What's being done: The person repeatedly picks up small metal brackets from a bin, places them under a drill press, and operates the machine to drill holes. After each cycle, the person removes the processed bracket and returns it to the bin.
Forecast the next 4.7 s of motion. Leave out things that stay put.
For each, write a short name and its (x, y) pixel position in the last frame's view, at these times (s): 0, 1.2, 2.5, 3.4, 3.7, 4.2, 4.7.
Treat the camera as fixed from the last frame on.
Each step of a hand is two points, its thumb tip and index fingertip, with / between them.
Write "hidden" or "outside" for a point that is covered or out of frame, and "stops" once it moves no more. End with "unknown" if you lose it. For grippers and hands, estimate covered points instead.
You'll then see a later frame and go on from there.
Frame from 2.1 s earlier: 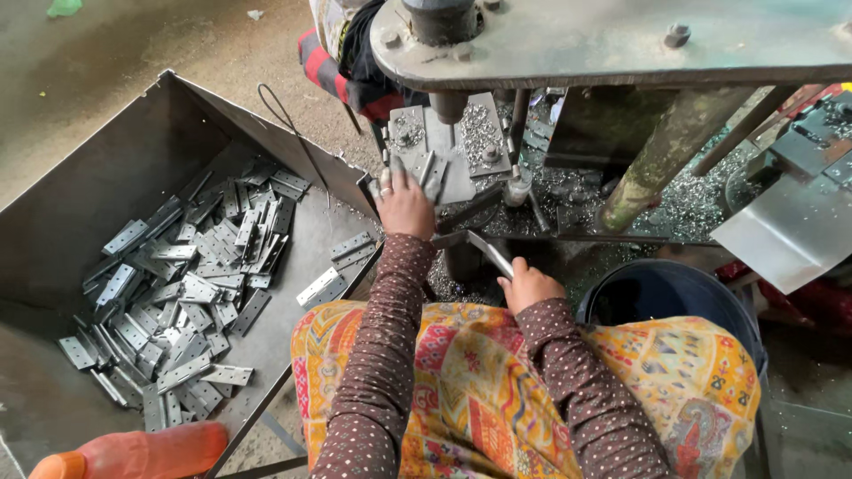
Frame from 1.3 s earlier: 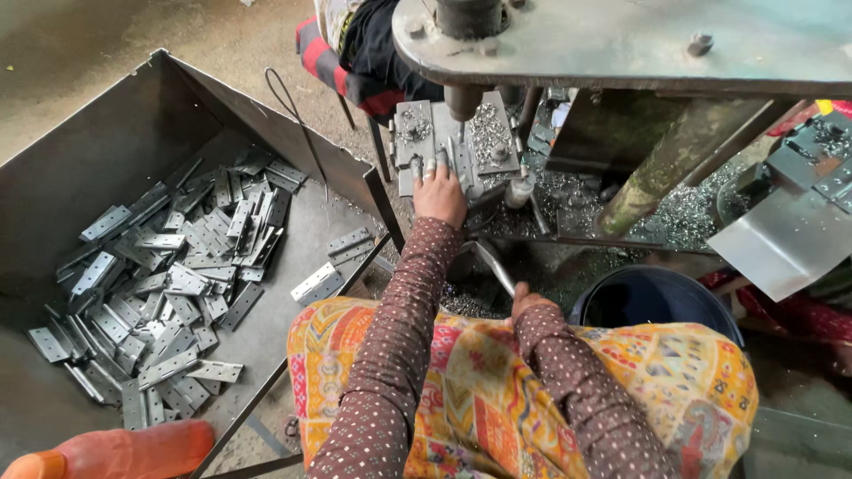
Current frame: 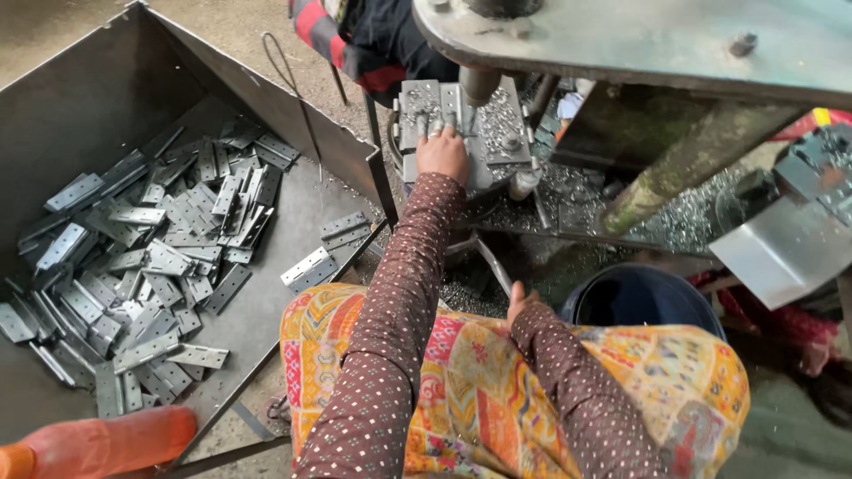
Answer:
bent metal lever handle: (494, 265) (524, 249) (508, 247) (510, 243) (503, 244) stops
steel hinge bracket: (454, 109) (468, 105) (468, 105) (468, 105) (467, 98) (461, 94) (457, 84)
steel hinge bracket: (345, 230) (368, 212) (417, 161) (476, 146) (473, 145) (467, 136) (464, 127)
left hand: (466, 141)/(459, 143) (353, 210)/(344, 200) (388, 155)/(377, 157) (477, 170)/(464, 158) (470, 164)/(462, 162) (478, 166)/(460, 158) (464, 160)/(457, 157)
right hand: (501, 314)/(523, 274) (536, 274)/(554, 269) (520, 274)/(536, 271) (520, 271)/(539, 266) (523, 274)/(539, 276) (521, 290)/(538, 271) (517, 294)/(534, 273)

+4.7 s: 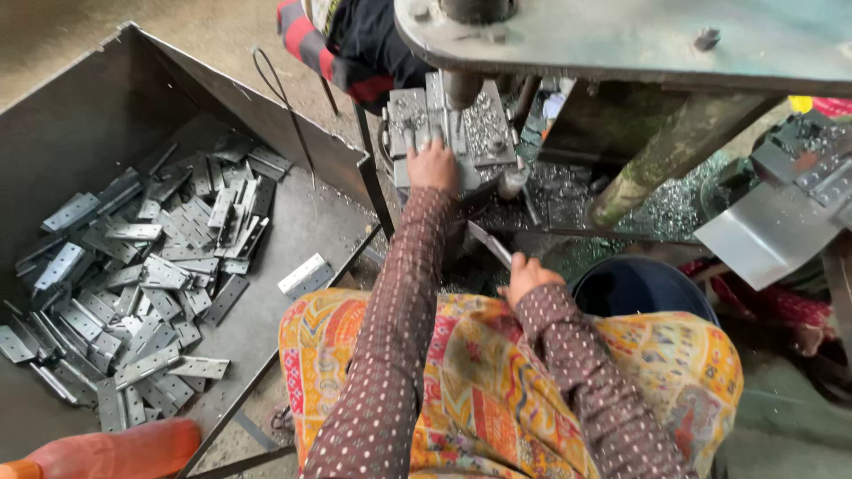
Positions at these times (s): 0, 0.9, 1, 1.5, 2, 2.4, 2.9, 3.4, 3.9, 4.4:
steel hinge bracket: (449, 130) (444, 114) (447, 114) (448, 103) (467, 171) (460, 138) (439, 147) (460, 152) (457, 139) (454, 121)
left hand: (450, 162)/(444, 159) (444, 146)/(444, 149) (444, 148)/(443, 151) (445, 143)/(445, 146) (453, 203)/(451, 188) (459, 146)/(440, 143) (439, 157)/(407, 149) (463, 182)/(454, 175) (454, 172)/(448, 164) (455, 166)/(451, 161)
right hand: (508, 294)/(524, 272) (505, 307)/(525, 278) (502, 293)/(525, 268) (500, 311)/(518, 278) (506, 262)/(525, 256) (507, 266)/(526, 259) (505, 268)/(525, 261) (505, 266)/(526, 261) (497, 315)/(516, 279) (499, 306)/(518, 280)

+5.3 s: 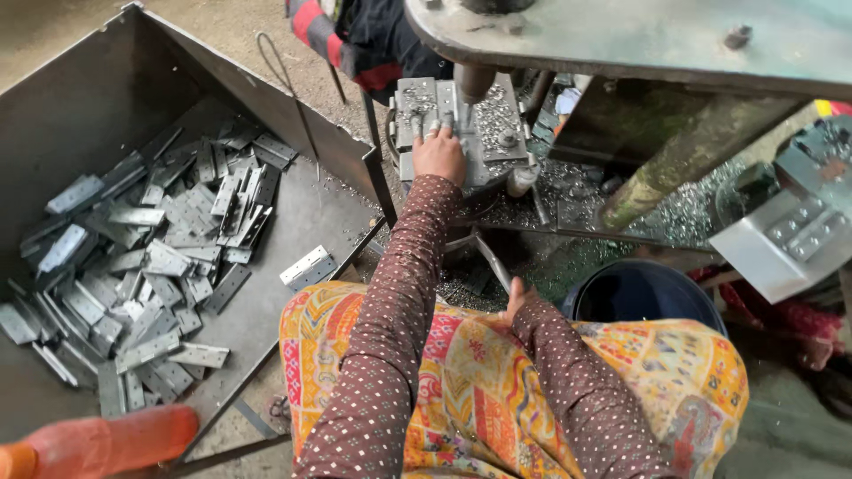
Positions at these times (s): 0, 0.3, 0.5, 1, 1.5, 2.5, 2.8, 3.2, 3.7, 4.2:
bent metal lever handle: (493, 262) (513, 243) (515, 241) (515, 240) (512, 240) (498, 234) (497, 251) stops
steel hinge bracket: (454, 108) (464, 101) (464, 101) (464, 101) (464, 101) (464, 101) (458, 90) (448, 78) hidden hidden
steel hinge bracket: (307, 267) (307, 267) (307, 267) (350, 235) (347, 219) (474, 138) (469, 136) (459, 119) (452, 106) (450, 90)
left hand: (461, 142)/(457, 145) (375, 163)/(368, 153) (320, 237)/(290, 232) (341, 224)/(315, 196) (345, 225)/(337, 210) (461, 166)/(454, 156) (458, 165)/(452, 153) (457, 152)/(452, 147) (456, 142)/(448, 140) (459, 127)/(452, 130)
right hand: (498, 307)/(520, 270) (523, 273)/(540, 262) (523, 264)/(542, 254) (520, 262)/(538, 255) (519, 261)/(535, 256) (509, 266)/(528, 260) (511, 280)/(537, 278) (502, 293)/(521, 263) (504, 304)/(520, 264) (502, 304)/(523, 257)

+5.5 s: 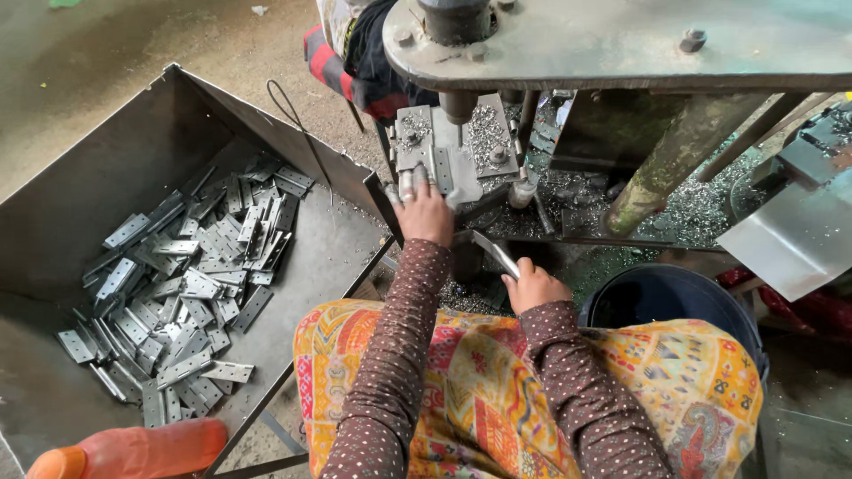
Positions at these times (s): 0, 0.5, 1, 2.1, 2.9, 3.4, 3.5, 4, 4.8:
bent metal lever handle: (495, 254) (493, 263) (494, 255) (493, 273) (526, 248) (541, 237) (538, 237) stops
steel hinge bracket: (435, 170) (452, 161) (455, 149) (451, 124) (467, 123) stops
bunch of steel hinge brackets: (224, 263) (224, 263) (224, 263) (224, 263) (224, 263) (224, 263) (211, 284) (248, 271) (252, 258)
left hand: (455, 196)/(431, 186) (454, 184)/(449, 182) (459, 182)/(454, 179) (456, 159)/(452, 159) (337, 236)/(321, 224) (161, 350)/(125, 374) (167, 350)/(127, 374) (277, 294)/(249, 306) (265, 259)/(249, 272)
right hand: (504, 279)/(524, 274) (509, 306)/(525, 290) (508, 301)/(526, 286) (503, 317)/(523, 299) (546, 269)/(565, 264) (573, 266)/(584, 261) (576, 266)/(587, 262) (560, 265)/(577, 263) (556, 262)/(574, 262)

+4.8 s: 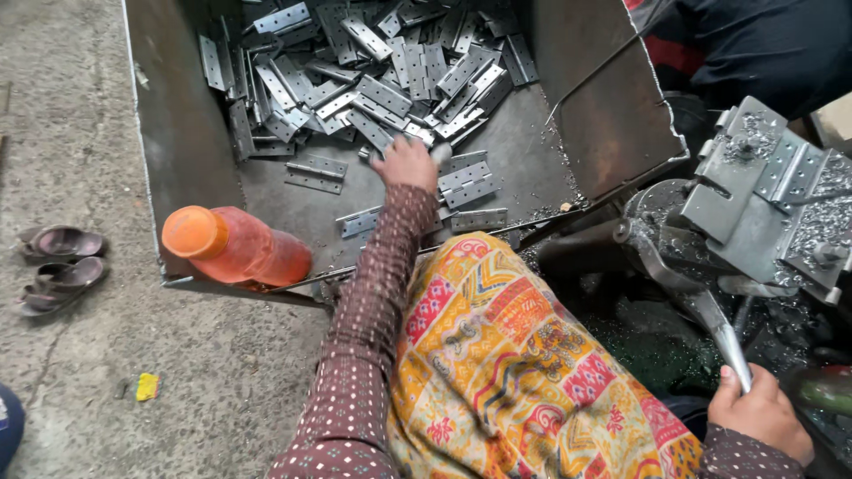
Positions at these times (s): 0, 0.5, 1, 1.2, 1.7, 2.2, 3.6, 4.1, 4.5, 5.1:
bent metal lever handle: (720, 333) (722, 336) (730, 337) (727, 342) (733, 348) (722, 334) (706, 337) (695, 327) (642, 320) (637, 314)
steel hinge bracket: (791, 173) (791, 173) (791, 173) (791, 173) (791, 173) (791, 173) (791, 173) (791, 173) (786, 153) (801, 129)
steel hinge bracket: hidden hidden hidden hidden hidden (434, 129) (730, 186) (725, 230) (735, 200) (752, 177)
bunch of steel hinge brackets: (426, 133) (434, 130) (470, 148) (476, 142) (483, 155) (490, 190) stops
left hand: (445, 148)/(415, 146) (428, 110)/(401, 79) (501, 171)/(484, 143) (494, 93)/(476, 67) (492, 127)/(481, 97) (416, 156)/(422, 125) (677, 219)/(703, 207) (697, 252)/(707, 234) (698, 229)/(699, 215) (710, 219)/(700, 212)
right hand: (732, 378)/(749, 391) (730, 384)/(749, 394) (739, 384)/(756, 392) (737, 386)/(754, 393) (738, 390)/(755, 396) (731, 387)/(747, 394) (698, 370)/(720, 375) (684, 357)/(706, 365) (619, 375)/(647, 361) (608, 367)/(638, 357)

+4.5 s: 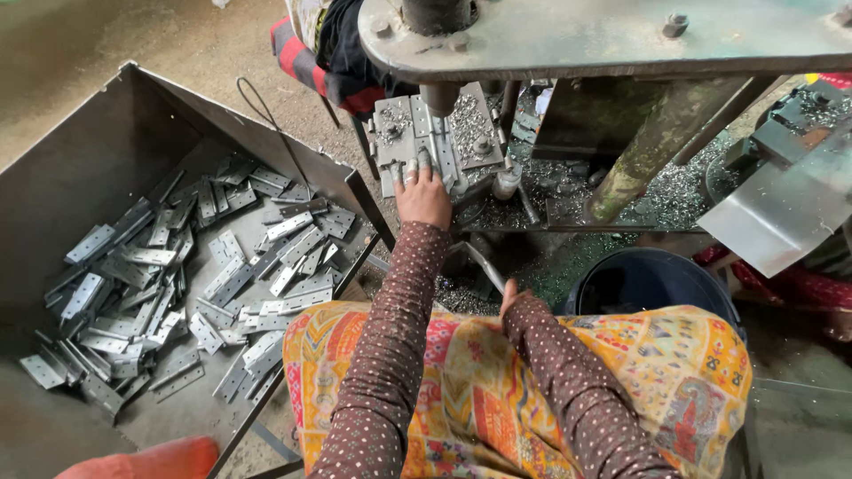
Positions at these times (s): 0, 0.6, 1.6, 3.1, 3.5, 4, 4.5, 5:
bent metal lever handle: (485, 266) (485, 263) (491, 269) (471, 262) (462, 248) (474, 266) (464, 262) (476, 257)
steel hinge bracket: (429, 114) (419, 99) hidden hidden hidden hidden hidden hidden
steel hinge bracket: (438, 157) (430, 139) (432, 132) (420, 170) (416, 166) (411, 160) (401, 155) (425, 135)
left hand: (435, 190)/(434, 180) (435, 180)/(431, 179) (432, 162)/(432, 165) (428, 190)/(424, 182) (413, 189)/(403, 179) (419, 184)/(414, 169) (410, 188)/(407, 176) (429, 169)/(425, 174)
right hand: (501, 317)/(514, 290) (499, 316)/(513, 291) (507, 302)/(520, 290) (481, 290)/(492, 274) (490, 284)/(501, 269) (491, 296)/(497, 280) (490, 298)/(495, 283) (493, 302)/(508, 278)

